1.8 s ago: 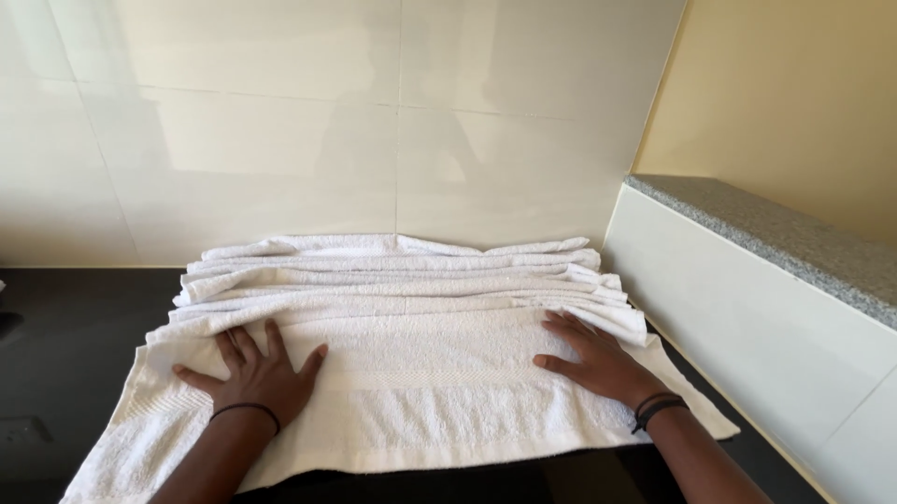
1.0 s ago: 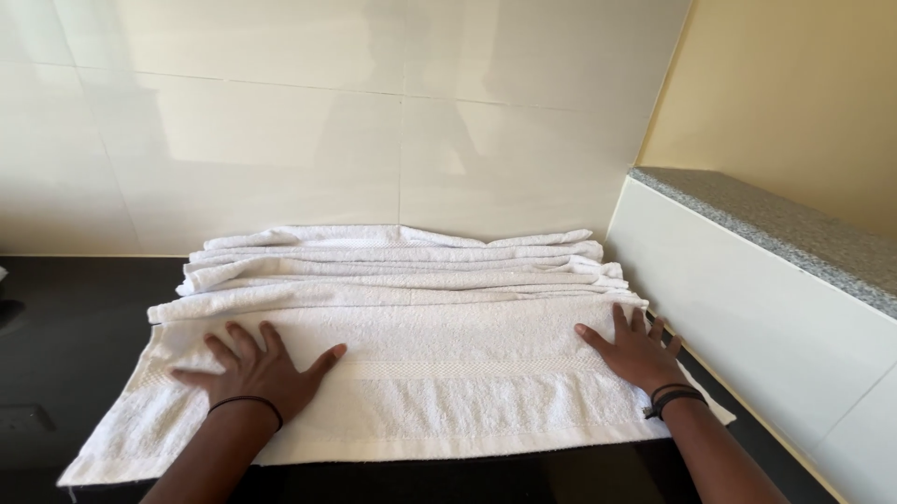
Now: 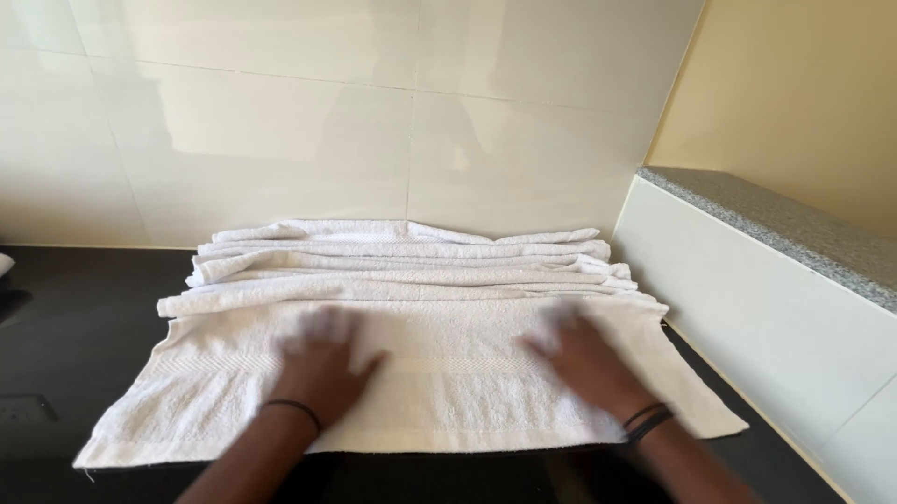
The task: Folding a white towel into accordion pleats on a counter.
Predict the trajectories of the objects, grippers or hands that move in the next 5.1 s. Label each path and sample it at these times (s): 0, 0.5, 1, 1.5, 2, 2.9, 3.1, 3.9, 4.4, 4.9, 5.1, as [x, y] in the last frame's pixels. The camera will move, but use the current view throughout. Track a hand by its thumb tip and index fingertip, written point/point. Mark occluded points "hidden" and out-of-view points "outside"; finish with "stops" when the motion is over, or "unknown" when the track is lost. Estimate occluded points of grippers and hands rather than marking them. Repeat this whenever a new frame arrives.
white towel: [411, 342] [405, 343] [405, 341] [412, 340] [409, 328] [407, 315] [407, 319] [404, 324] [406, 323] [407, 317] [409, 314]
left hand: [383, 355]/[353, 312] [357, 343]/[311, 314] [310, 332]/[233, 311] [371, 358]/[343, 367] [363, 354]/[351, 336] [308, 327]/[236, 303] [355, 337]/[308, 308] [325, 338]/[256, 322] [378, 336]/[358, 348] [391, 352]/[370, 362] [392, 357]/[376, 349]
right hand: [524, 344]/[549, 315] [510, 350]/[533, 316] [565, 336]/[600, 310] [573, 370]/[594, 360] [556, 369]/[564, 330] [559, 347]/[573, 310] [529, 347]/[539, 315] [569, 341]/[607, 323] [554, 342]/[575, 338] [534, 386]/[544, 335] [537, 381]/[541, 333]

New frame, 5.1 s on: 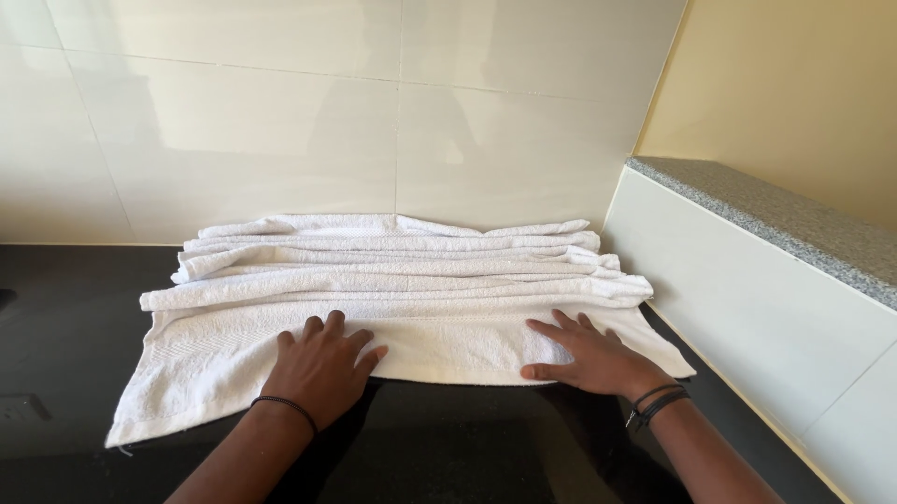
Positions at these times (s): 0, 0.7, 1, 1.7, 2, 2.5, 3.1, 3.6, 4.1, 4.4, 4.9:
white towel: [397, 308] [394, 293] [394, 290] [394, 302] [392, 304] [392, 295] [397, 295] stops
left hand: [380, 352]/[364, 344] [332, 342]/[275, 323] [362, 353]/[266, 322] [421, 398]/[403, 341] [351, 345]/[286, 330] [330, 334]/[251, 318] [250, 322]/[164, 313] [205, 329]/[170, 331] [171, 335]/[165, 313] [259, 332]/[237, 326] [311, 331]/[226, 321]
right hand: [527, 374]/[531, 325] [528, 331]/[549, 295] [537, 324]/[563, 294] [431, 394]/[454, 335] [507, 350]/[552, 327] [536, 326]/[577, 293] [547, 319]/[586, 293] stops

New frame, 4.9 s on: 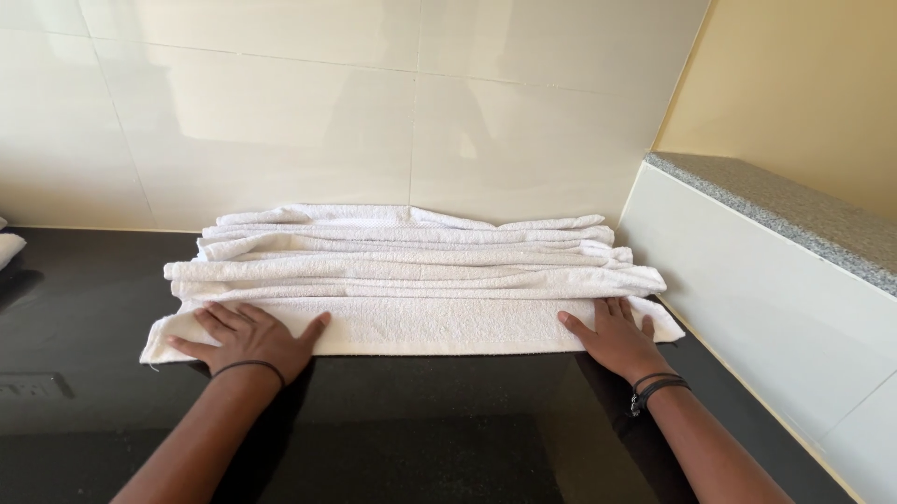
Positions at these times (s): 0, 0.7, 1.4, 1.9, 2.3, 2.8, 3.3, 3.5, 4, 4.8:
white towel: [412, 284] [402, 292] [395, 294] [396, 302] [393, 303] [400, 306] [391, 308] [392, 309] [396, 315] [411, 322]
left hand: [324, 317]/[242, 305] [439, 378]/[430, 325] [376, 344]/[342, 311] [426, 373]/[430, 355] [431, 379]/[428, 331] [296, 315]/[198, 311] [394, 352]/[338, 317] [395, 355]/[340, 321] [397, 361]/[336, 326] [363, 391]/[331, 336]
right hand: [562, 317]/[599, 290] [456, 368]/[458, 329] [535, 319]/[582, 341] [446, 365]/[476, 344] [440, 371]/[459, 326] [580, 324]/[649, 326] [503, 339]/[539, 312] [588, 320]/[629, 341] [535, 340]/[593, 325] [529, 399]/[533, 344]

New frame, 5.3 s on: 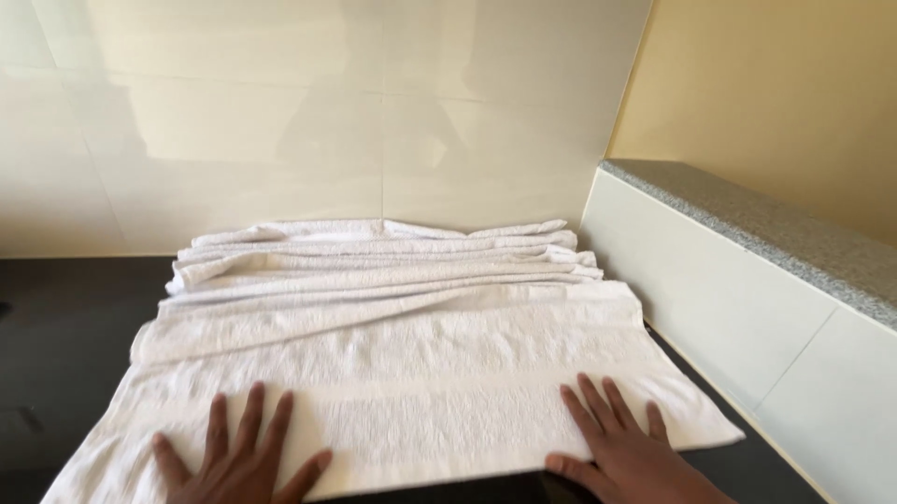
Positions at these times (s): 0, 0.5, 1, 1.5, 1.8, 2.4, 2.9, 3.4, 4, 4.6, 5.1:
left hand: [340, 427]/[298, 349] [382, 413]/[371, 354] [254, 363]/[206, 340] [279, 358]/[234, 346] [291, 378]/[281, 337] [289, 344]/[263, 317] [284, 304]/[220, 287] [257, 318]/[170, 310] [401, 352]/[367, 317] [314, 348]/[251, 329] [318, 418]/[228, 392]
right hand: [552, 451]/[568, 386] [381, 416]/[415, 354] [566, 365]/[577, 333] [467, 370]/[496, 329] [283, 381]/[296, 343] [483, 344]/[495, 313] [484, 346]/[488, 312] [474, 344]/[491, 311] [498, 321]/[522, 299] [558, 356]/[576, 325] [577, 384]/[604, 353]

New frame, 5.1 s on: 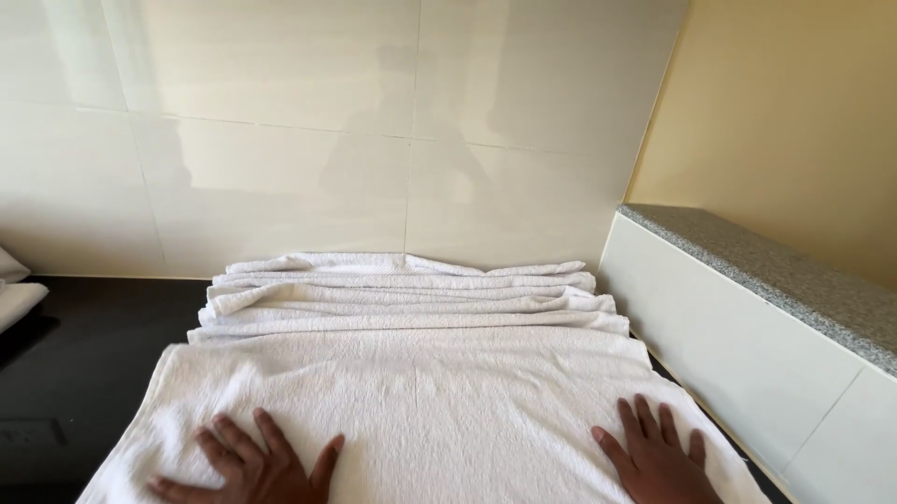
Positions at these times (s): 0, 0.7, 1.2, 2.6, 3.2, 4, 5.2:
left hand: [337, 452]/[252, 420] [407, 428]/[394, 371] [277, 380]/[228, 359] [281, 386]/[246, 355] [322, 351]/[259, 333] [279, 355]/[233, 333] [249, 357]/[218, 327]
right hand: [600, 432]/[628, 400] [377, 441]/[372, 399] [606, 402]/[595, 377] [540, 366]/[564, 339] [540, 367]/[562, 342] [565, 358]/[592, 353] [565, 372]/[584, 348]

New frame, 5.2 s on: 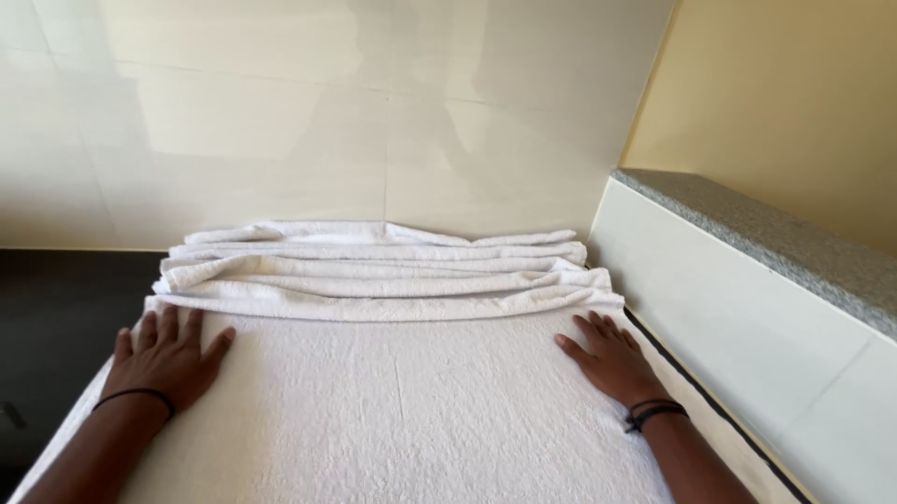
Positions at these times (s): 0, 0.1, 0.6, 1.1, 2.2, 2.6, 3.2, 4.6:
left hand: [225, 333]/[189, 302] [216, 343]/[187, 301] [293, 369]/[268, 334] [332, 400]/[309, 336] [290, 358]/[244, 325] [262, 360]/[217, 318] [261, 360]/[219, 328] [346, 365]/[374, 350]
right hand: [559, 341]/[579, 316] [564, 341]/[583, 318] [507, 346]/[534, 330] [507, 395]/[527, 349] [519, 445]/[540, 393] outside/[334, 428] [353, 355]/[385, 317] [567, 335]/[584, 310]

